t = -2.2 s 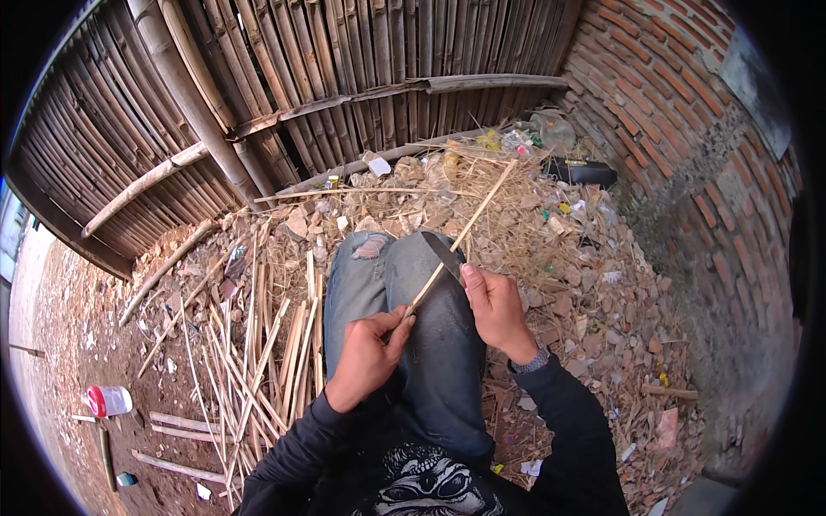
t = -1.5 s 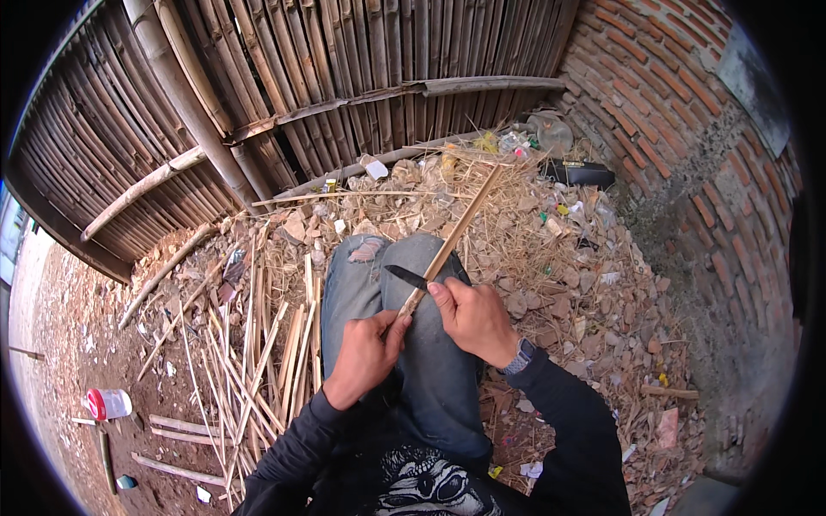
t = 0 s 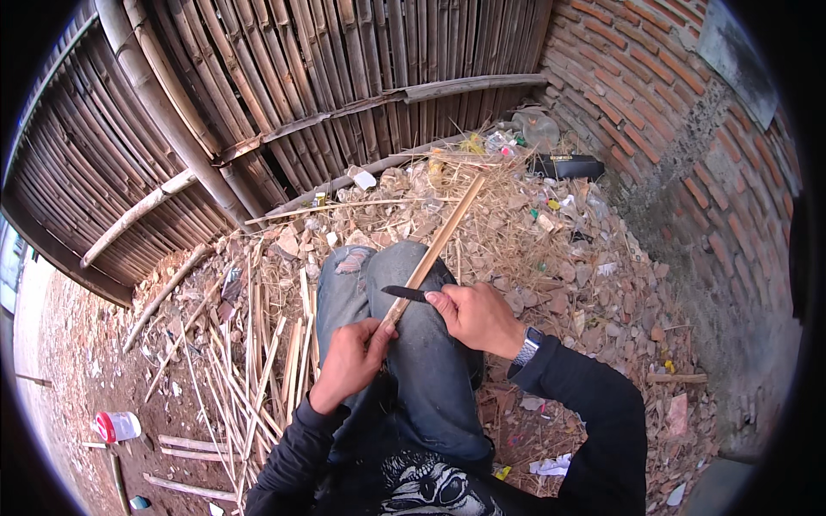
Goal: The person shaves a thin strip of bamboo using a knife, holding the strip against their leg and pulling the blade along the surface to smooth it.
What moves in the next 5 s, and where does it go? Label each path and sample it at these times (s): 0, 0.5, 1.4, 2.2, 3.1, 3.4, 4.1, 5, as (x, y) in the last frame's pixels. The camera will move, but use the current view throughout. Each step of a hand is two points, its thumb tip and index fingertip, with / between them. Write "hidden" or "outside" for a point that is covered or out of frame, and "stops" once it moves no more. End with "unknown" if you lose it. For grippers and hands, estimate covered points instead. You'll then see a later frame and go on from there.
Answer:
thin bamboo strip: (425, 266) (423, 272) (423, 280) (418, 290) (414, 305) (406, 317) stops
knife with pink handle: (422, 297) (417, 303) (436, 256) (446, 267) (463, 203) (436, 229) (453, 186) (444, 284)
left hand: (392, 326)/(391, 339) (391, 332)/(392, 347) (389, 340)/(394, 357) (391, 326)/(398, 350) (390, 338)/(377, 357) (390, 339)/(376, 358) (398, 334)/(383, 351) (401, 329)/(402, 355)
right hand: (440, 285)/(461, 301) (433, 293)/(456, 307) (445, 253)/(456, 273) (450, 270)/(464, 289) (465, 209)/(475, 234) (444, 232)/(457, 254) (463, 185)/(478, 211) (430, 295)/(447, 314)

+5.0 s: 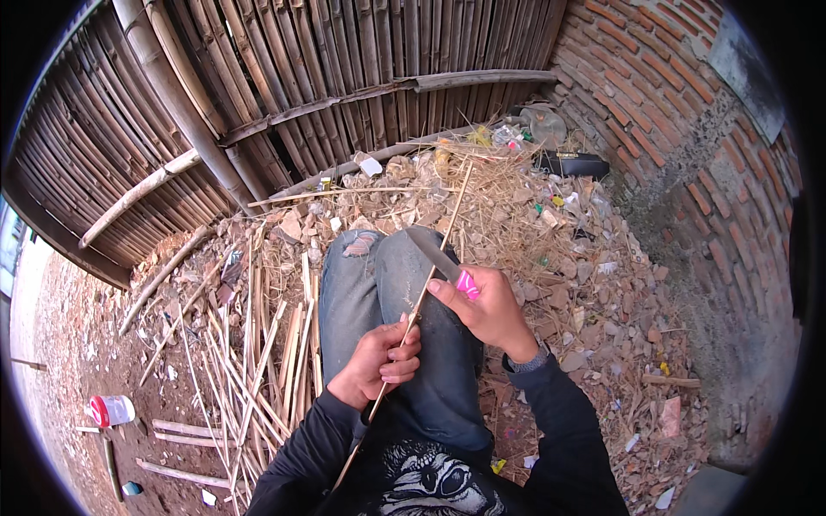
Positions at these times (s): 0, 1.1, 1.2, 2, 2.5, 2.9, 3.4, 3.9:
thin bamboo strip: (417, 306) (428, 307) (415, 309) (422, 288) (432, 264) (431, 270) (420, 235) (440, 236)
knife with pink handle: (452, 271) (490, 231) (479, 227) (476, 212) (423, 286) (436, 258) (456, 251) (430, 269)
left hand: (406, 316)/(407, 342) (408, 414)/(394, 406) (406, 511)/(412, 501) (382, 358)/(388, 356) (397, 336)/(407, 339) (399, 328)/(413, 335) (374, 311)/(389, 312) (389, 309)/(384, 296)
right hand: (437, 281)/(453, 301) (455, 249)/(458, 254) (453, 249)/(454, 254) (485, 214)/(484, 236) (434, 277)/(449, 293) (446, 257)/(457, 275) (459, 262)/(459, 289) (416, 284)/(428, 288)

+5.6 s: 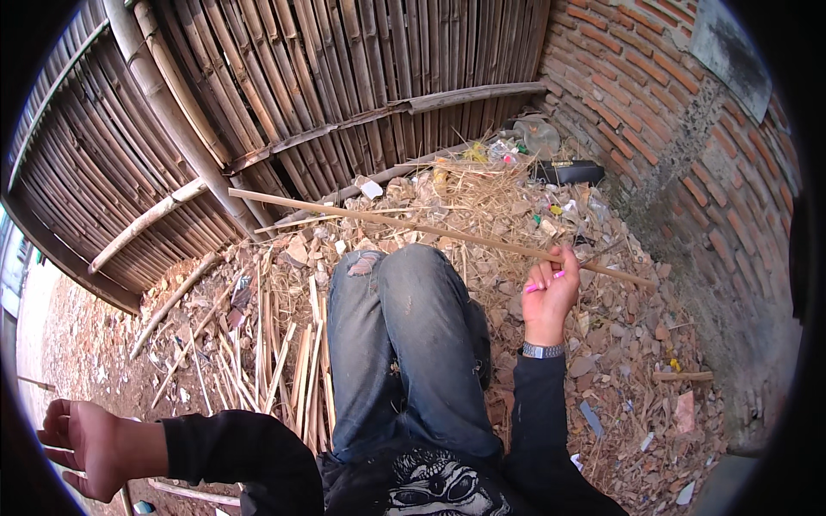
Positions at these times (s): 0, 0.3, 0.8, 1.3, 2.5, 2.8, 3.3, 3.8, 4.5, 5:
thin bamboo strip: (439, 232) (481, 280) (454, 275) (447, 285) (457, 260) (458, 250) (455, 239) (465, 222) (376, 245) (443, 277)
knife with pink handle: (547, 280) (542, 271) (500, 238) (457, 277) (445, 285) (436, 302) (439, 319) (425, 302) (488, 279) (530, 203)
right hand: (565, 243)/(558, 244) (552, 239)/(551, 230) (501, 249)/(503, 265) (466, 277)/(480, 298) (453, 286)/(462, 305) (445, 309)/(455, 324) (448, 313)/(462, 336) (419, 314)/(433, 309) (465, 298)/(473, 309) (534, 204)/(533, 224)

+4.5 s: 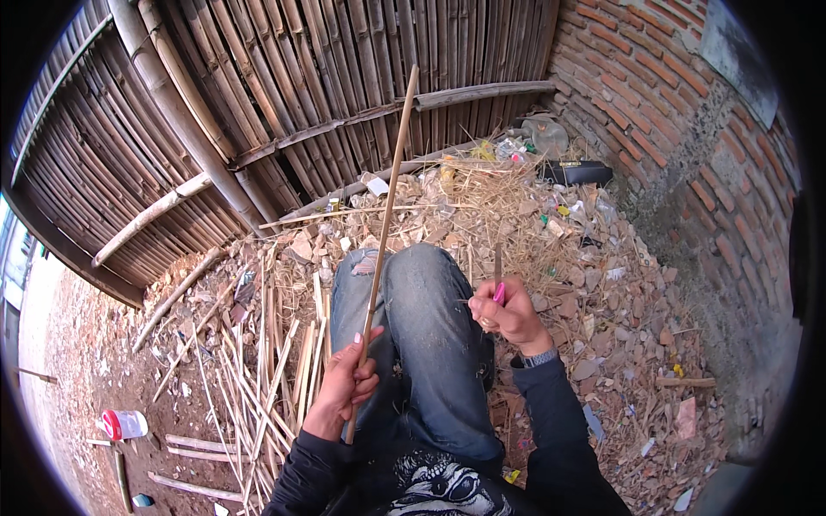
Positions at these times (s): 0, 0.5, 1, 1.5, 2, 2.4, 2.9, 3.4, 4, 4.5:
thin bamboo strip: (383, 243) (451, 277) (445, 289) (465, 269) (470, 258) (464, 262) (470, 238) (486, 237) (447, 218) (449, 287)
knife with pink handle: (498, 281) (542, 204) (497, 242) (439, 313) (518, 209) (491, 226) (434, 311) (466, 292) (459, 325) (533, 207)
left hand: (357, 335)/(381, 333) (341, 400)/(353, 412) (344, 398)/(337, 424) (372, 375)/(361, 402) (380, 368)/(385, 392) (387, 371)/(386, 396) (408, 349)/(406, 376) (407, 356)/(399, 339) (388, 339)/(404, 342) (333, 403)/(327, 389)
right hand: (474, 300)/(482, 312) (547, 205)/(545, 225) (506, 243)/(511, 267) (454, 305)/(466, 326) (522, 212)/(523, 229) (496, 227)/(499, 245) (447, 311)/(463, 328) (460, 309)/(459, 321) (444, 333)/(455, 340) (534, 216)/(537, 237)

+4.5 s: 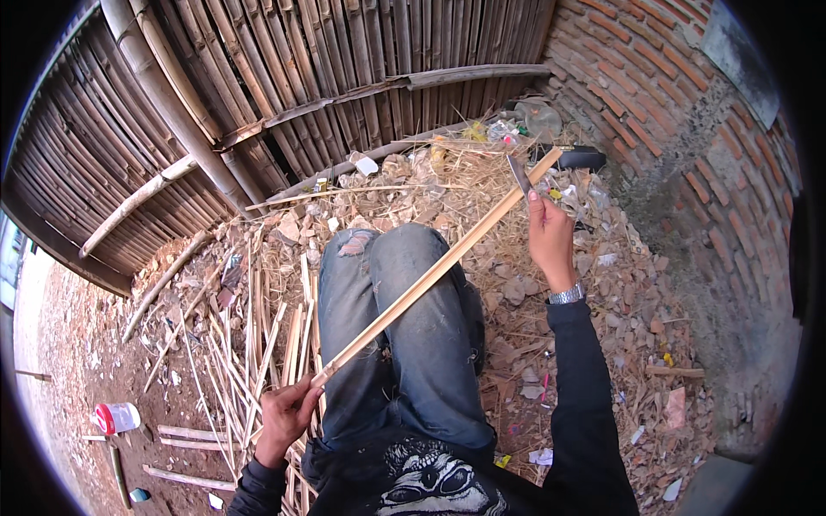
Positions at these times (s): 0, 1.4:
thin bamboo strip: (439, 268) (451, 252)
knife with pink handle: (527, 188) (498, 194)
left hand: (321, 389)/(315, 375) (387, 345)/(378, 328)
right hand: (528, 198)/(530, 219) (503, 201)/(502, 226)

